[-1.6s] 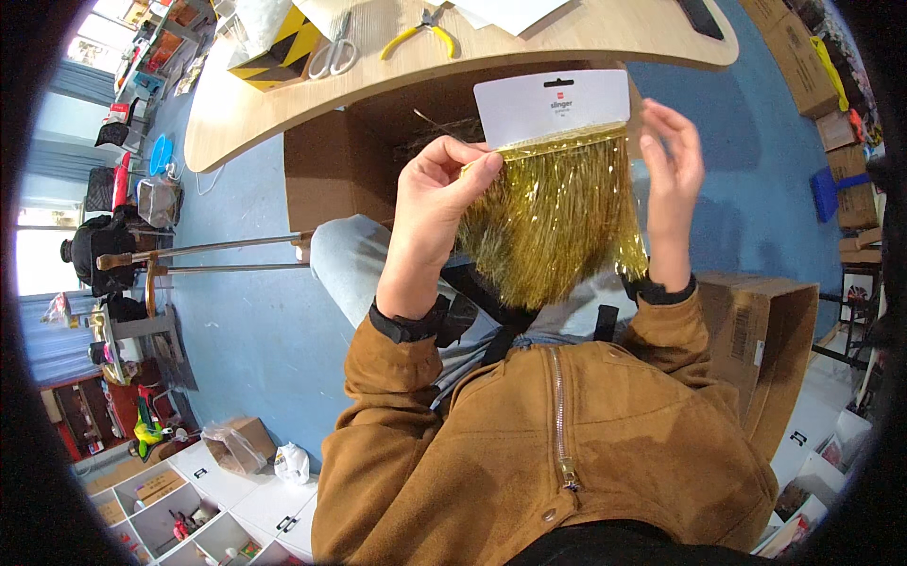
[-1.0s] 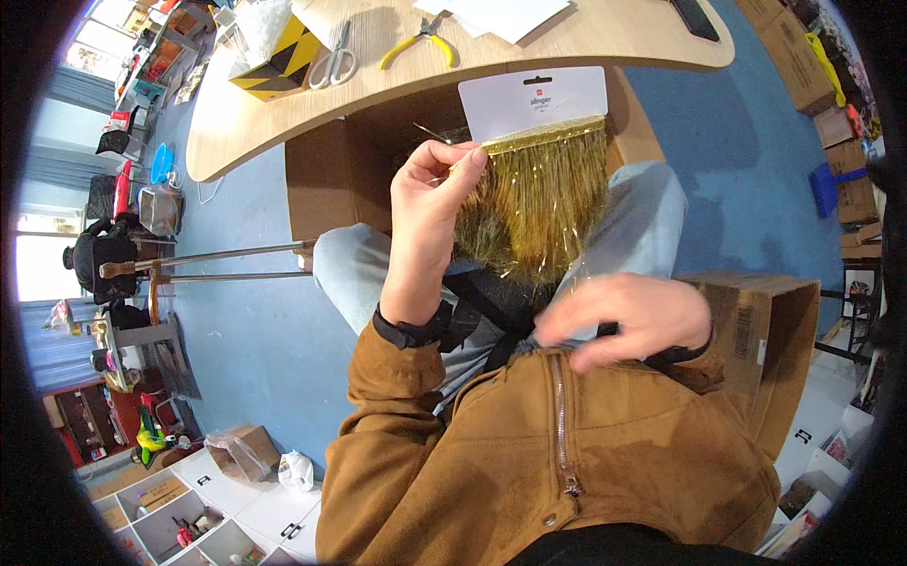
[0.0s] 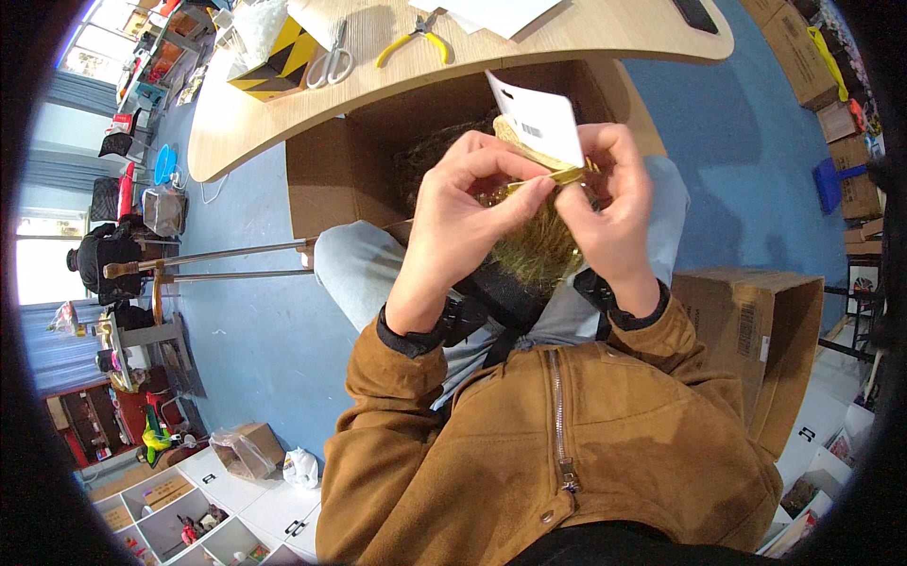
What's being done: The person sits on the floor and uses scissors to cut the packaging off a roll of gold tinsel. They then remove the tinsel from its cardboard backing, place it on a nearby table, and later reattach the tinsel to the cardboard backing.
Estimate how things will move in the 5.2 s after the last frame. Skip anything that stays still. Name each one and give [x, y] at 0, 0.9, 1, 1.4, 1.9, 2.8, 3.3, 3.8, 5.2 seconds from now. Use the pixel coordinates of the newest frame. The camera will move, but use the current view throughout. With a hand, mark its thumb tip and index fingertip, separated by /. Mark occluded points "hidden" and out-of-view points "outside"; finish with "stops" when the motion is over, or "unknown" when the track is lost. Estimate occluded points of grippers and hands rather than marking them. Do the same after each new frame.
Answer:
gold tinsel garland on white card: [544, 184] [570, 188] [574, 188] [574, 195] [543, 188] [548, 193] [574, 182] [584, 187] [534, 202]
left hand: [538, 187]/[534, 177] [482, 182]/[482, 171] [481, 182]/[476, 176] [496, 180]/[490, 181] [522, 177]/[514, 170] [548, 191]/[541, 177] [476, 176]/[473, 164] [478, 179]/[467, 174] [536, 180]/[525, 171]
right hand: [561, 175]/[572, 146] [665, 166]/[651, 123] [670, 165]/[654, 118] [670, 159]/[634, 113] [549, 177]/[552, 156] [568, 176]/[589, 155] [658, 169]/[661, 131] [683, 162]/[673, 123] [550, 191]/[566, 165]

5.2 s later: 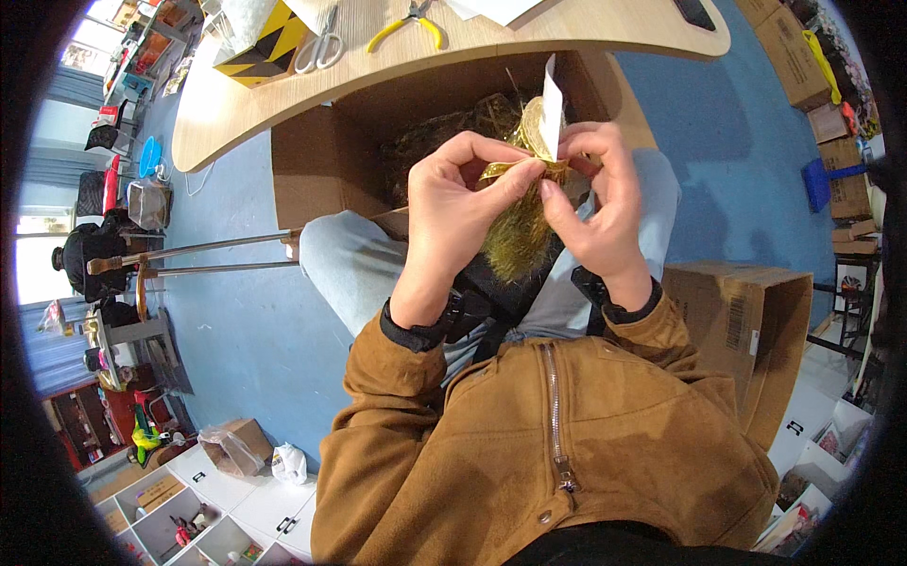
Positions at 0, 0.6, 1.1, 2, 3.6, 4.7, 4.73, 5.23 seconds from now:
gold tinsel garland on white card: [531, 191] [561, 183] [570, 187] [537, 192] [556, 189] [547, 175] [544, 175] [559, 166]
left hand: [534, 168]/[522, 159] [494, 175]/[494, 181] [476, 166]/[472, 163] [515, 163]/[511, 159] [513, 164]/[505, 166] [511, 147]/[505, 151] [520, 152]/[513, 154] [561, 179]/[557, 173]
right hand: [548, 181]/[565, 154] [619, 171]/[624, 133] [657, 170]/[643, 128] [539, 170]/[541, 147] [613, 174]/[619, 141] [600, 154]/[611, 124] [577, 168]/[587, 137] [565, 179]/[589, 154]

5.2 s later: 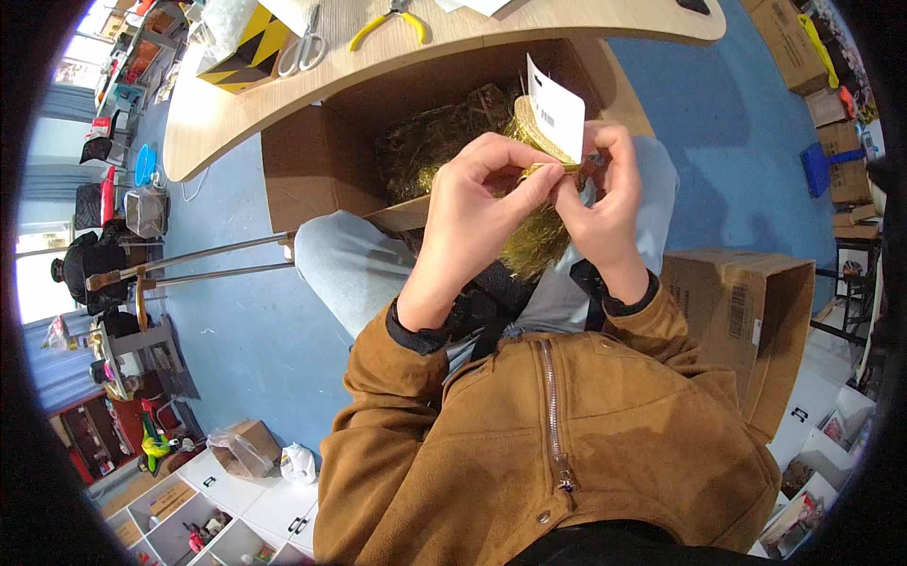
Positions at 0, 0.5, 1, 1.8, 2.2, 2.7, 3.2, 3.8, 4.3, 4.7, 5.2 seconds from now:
gold tinsel garland on white card: [547, 158] [611, 201] [630, 221] [632, 219] [631, 217] [638, 220] [650, 205] [645, 218] stops
left hand: [550, 172]/[546, 166] [574, 157]/[566, 159] [602, 166]/[597, 172] [611, 166]/[601, 168] [608, 164]/[595, 161] [632, 189]/[617, 176] [651, 212]/[651, 204] [643, 191]/[635, 186] [644, 195]/[637, 192] [646, 196]/[639, 194] [632, 186]/[623, 186]
right hand: [554, 171]/[578, 145] [672, 188]/[668, 164] [680, 217]/[676, 199] [661, 205]/[667, 191] [652, 205]/[652, 193] [653, 206]/[653, 193] [653, 212]/[674, 179] [650, 211]/[664, 187] [650, 211]/[663, 191] stops

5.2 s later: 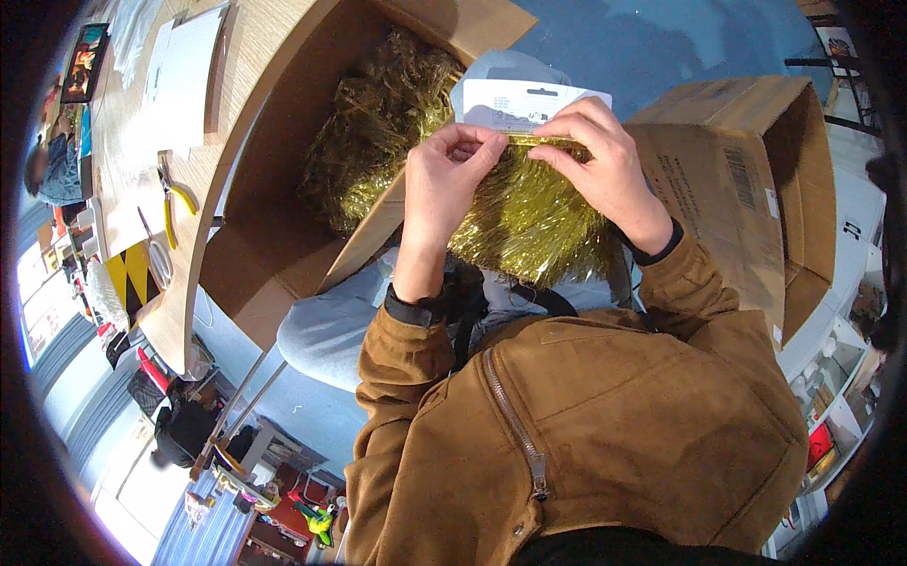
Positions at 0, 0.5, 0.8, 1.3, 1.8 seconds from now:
gold tinsel garland on white card: [533, 178] [528, 176] [528, 176] [530, 177] [508, 157]
left hand: [499, 140]/[493, 142] [477, 133]/[461, 138] [498, 138]/[469, 135] [502, 139]/[463, 132] [455, 137]/[428, 136]
right hand: [537, 155]/[546, 135] [543, 153]/[524, 136] [542, 151]/[524, 135] [546, 151]/[529, 133] [552, 144]/[557, 100]

